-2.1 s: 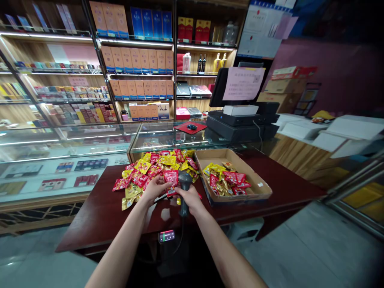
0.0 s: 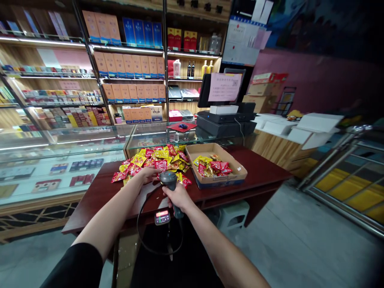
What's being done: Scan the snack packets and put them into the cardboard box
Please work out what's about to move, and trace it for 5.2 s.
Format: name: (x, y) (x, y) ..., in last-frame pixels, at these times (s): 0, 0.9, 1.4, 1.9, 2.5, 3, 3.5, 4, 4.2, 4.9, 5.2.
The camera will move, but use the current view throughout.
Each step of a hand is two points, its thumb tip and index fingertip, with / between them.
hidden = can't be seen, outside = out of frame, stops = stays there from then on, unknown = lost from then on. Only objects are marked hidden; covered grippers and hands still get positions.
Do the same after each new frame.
gray corded barcode scanner: (172, 188) (172, 186) (177, 168) (203, 153) (226, 150) (188, 158) (182, 171) (176, 175) (177, 173) (176, 171) (167, 182)
red snack packet: (161, 167) (161, 165) (164, 163) (193, 148) (216, 158) hidden hidden hidden hidden hidden hidden
yellow snack packet: hidden hidden (176, 182) (176, 182) (176, 182) (176, 182) (176, 182) (166, 182) (162, 181) (161, 165) (159, 164)
left hand: (165, 169)/(157, 167) (166, 167)/(158, 167) (169, 166)/(165, 165) (196, 151)/(193, 150) (213, 149)/(209, 148) (180, 156)/(179, 156) (172, 178)/(172, 175) (171, 181)/(169, 177) (164, 181)/(163, 177) (162, 165)/(162, 166) (160, 165)/(159, 166)
right hand: (162, 187)/(165, 190) (163, 186)/(165, 189) (171, 167)/(172, 167) (197, 150)/(196, 150) (220, 148)/(220, 148) (182, 155)/(182, 155) (176, 170)/(177, 170) (170, 173)/(171, 172) (170, 173)/(172, 173) (167, 171)/(171, 172) (161, 182)/(165, 184)

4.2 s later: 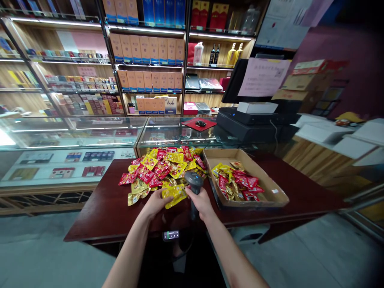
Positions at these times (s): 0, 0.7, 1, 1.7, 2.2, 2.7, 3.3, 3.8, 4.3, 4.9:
gray corded barcode scanner: (194, 190) (193, 187) (181, 199) (178, 200) (189, 185) (207, 176) (255, 164) (239, 162) (195, 179) (188, 191)
yellow snack packet: (174, 194) (175, 175) (172, 173) (170, 174) (174, 175) (194, 172) (243, 162) (233, 168) stops
left hand: (177, 198)/(176, 191) (175, 175)/(175, 176) (174, 174)/(172, 173) (174, 174)/(170, 174) (175, 177)/(174, 177) (194, 173)/(189, 172) (234, 158)/(229, 156) (223, 158)/(217, 157) (177, 182)/(175, 180) (173, 189)/(170, 185)
right hand: (185, 188)/(187, 187) (182, 186)/(186, 185) (174, 200)/(177, 199) (171, 200)/(173, 202) (183, 183)/(182, 182) (201, 171)/(200, 171) (249, 159)/(250, 160) (234, 156)/(233, 156) (188, 177)/(187, 176) (182, 188)/(182, 188)

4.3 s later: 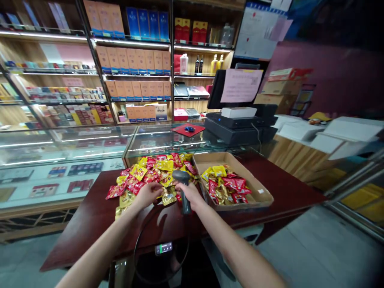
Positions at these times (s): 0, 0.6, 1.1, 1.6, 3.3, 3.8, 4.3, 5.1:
gray corded barcode scanner: (183, 186) (177, 198) (177, 196) (176, 193) (174, 190) (200, 176) (234, 161) (186, 168)
gold snack packet: (169, 197) (169, 197) (166, 201) (165, 197) (161, 178) (188, 177) (220, 170) hidden
left hand: (165, 191)/(164, 188) (163, 198)/(160, 194) (165, 203)/(163, 199) (165, 191)/(163, 190) (166, 172)/(161, 170) (190, 174)/(185, 172) (218, 159)/(212, 157) (169, 166)/(166, 165)
right hand: (177, 184)/(176, 183) (171, 197)/(171, 197) (171, 194)/(171, 192) (169, 192)/(169, 190) (166, 188)/(167, 187) (195, 170)/(195, 173) (229, 156)/(229, 158) (180, 163)/(180, 164)

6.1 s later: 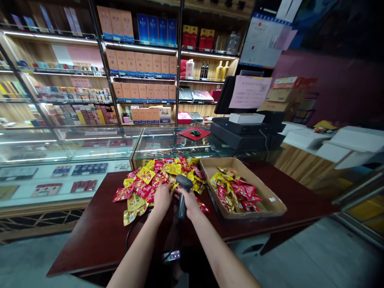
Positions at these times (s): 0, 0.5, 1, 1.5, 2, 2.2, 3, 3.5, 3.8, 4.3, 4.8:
gray corded barcode scanner: (184, 193) (190, 190) (189, 192) (187, 200) (181, 206) (180, 205) (194, 192) (237, 182) (260, 181) (227, 175) (195, 196)
yellow snack packet: (173, 184) (169, 189) (170, 185) (166, 181) (170, 174) (171, 174) (178, 184) (215, 176) (234, 176) (237, 182) (237, 182)
left hand: (173, 190)/(175, 185) (164, 189)/(162, 192) (165, 181)/(168, 182) (168, 184)/(166, 185) (171, 179)/(165, 180) (171, 179)/(165, 180) (180, 187)/(178, 186) (223, 177)/(221, 176) (243, 175)/(237, 173) (212, 172)/(208, 169) (177, 194)/(175, 189)
right hand: (178, 189)/(179, 186) (186, 186)/(186, 183) (183, 188)/(182, 186) (180, 199)/(179, 195) (173, 205)/(175, 210) (171, 206)/(173, 211) (189, 188)/(187, 185) (231, 175)/(229, 175) (254, 173)/(253, 174) (221, 169)/(221, 169) (188, 191)/(188, 192)

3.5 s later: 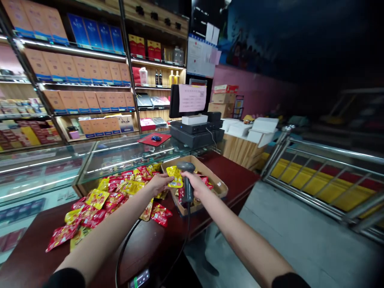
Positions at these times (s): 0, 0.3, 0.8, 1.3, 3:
gray corded barcode scanner: (187, 178) (204, 172) (179, 174) (153, 204) (145, 197)
yellow snack packet: (175, 177) (191, 172) (194, 177) stops
gold snack packet: (147, 210) (147, 210) (147, 210) (147, 210) (130, 202)
left hand: (176, 177)/(175, 177) (193, 170)/(190, 169) (164, 176)/(163, 173) (133, 208)/(133, 203) (129, 207)/(128, 200)
right hand: (181, 173)/(180, 174) (199, 167)/(199, 168) (173, 170)/(173, 171) (145, 202)/(146, 202) (140, 192)/(142, 192)

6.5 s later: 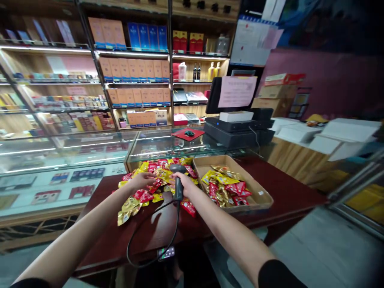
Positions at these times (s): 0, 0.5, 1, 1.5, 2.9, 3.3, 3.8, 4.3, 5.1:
gray corded barcode scanner: (178, 178) (168, 186) (169, 186) (173, 191) (161, 213) (170, 195) (177, 180) (178, 182) (180, 185)
red snack packet: (155, 185) (155, 185) (154, 187) (157, 185) (153, 185) (155, 180) (165, 178) (211, 169) (212, 181)
left hand: (158, 182)/(157, 178) (149, 188)/(151, 177) (150, 180)/(155, 177) (152, 179)/(153, 181) (159, 177)/(155, 178) (161, 180)/(156, 182) (167, 178)/(161, 177) (212, 169)/(207, 169) (150, 193)/(152, 189)
right hand: (174, 175)/(173, 176) (163, 182)/(164, 184) (164, 183)/(164, 184) (164, 187)/(166, 186) (150, 211)/(154, 211) (163, 193)/(164, 193) (173, 177)/(174, 177) unknown

